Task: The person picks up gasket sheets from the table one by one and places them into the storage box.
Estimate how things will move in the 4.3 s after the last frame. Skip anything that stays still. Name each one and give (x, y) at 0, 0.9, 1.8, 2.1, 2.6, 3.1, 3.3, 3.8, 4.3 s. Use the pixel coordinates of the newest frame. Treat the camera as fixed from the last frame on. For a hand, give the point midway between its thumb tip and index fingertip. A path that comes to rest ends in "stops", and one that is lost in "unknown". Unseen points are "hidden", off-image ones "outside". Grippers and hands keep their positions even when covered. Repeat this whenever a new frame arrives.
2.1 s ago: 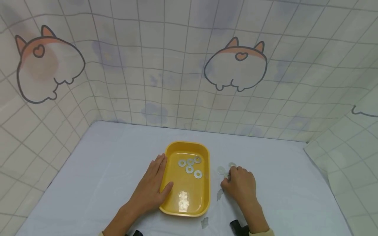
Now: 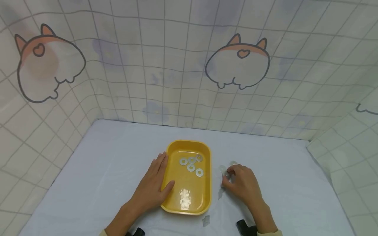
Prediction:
silver metal washer: (228, 174) (226, 173) (226, 168) (225, 168) (220, 167) (214, 167) (210, 166) (205, 166) (199, 166)
right hand: (224, 173) (222, 173) (223, 167) (223, 166) (218, 166) (211, 166) (209, 165) (204, 165) (198, 165)

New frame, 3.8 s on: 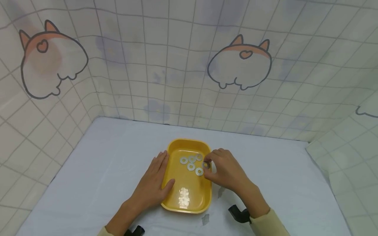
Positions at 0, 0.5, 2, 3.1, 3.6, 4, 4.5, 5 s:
silver metal washer: (206, 165) (200, 165) (193, 177) stops
right hand: (204, 165) (199, 164) (204, 164) (227, 161) (225, 163) (221, 165) stops

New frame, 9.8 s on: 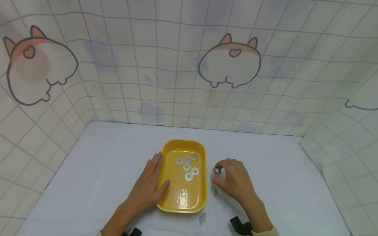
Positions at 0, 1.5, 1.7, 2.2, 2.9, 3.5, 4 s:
silver metal washer: (217, 170) (204, 168) (200, 167) (194, 164) (186, 166) (182, 167) (183, 172)
right hand: (215, 169) (202, 168) (198, 166) (192, 164) (185, 165) (180, 166) (190, 157)

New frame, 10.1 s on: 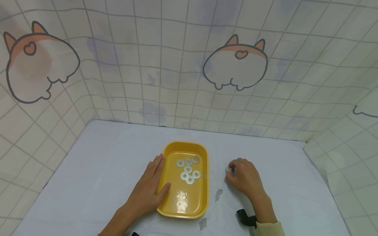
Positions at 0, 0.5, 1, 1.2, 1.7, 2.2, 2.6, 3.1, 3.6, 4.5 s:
silver metal washer: (229, 170) (228, 169) (226, 169) (225, 169) (221, 167) (214, 166) (208, 166) (200, 166) (192, 166) (185, 167)
right hand: (227, 168) (226, 167) (223, 167) (221, 167) (217, 166) (211, 165) (207, 165) (198, 166) (191, 165) (184, 166)

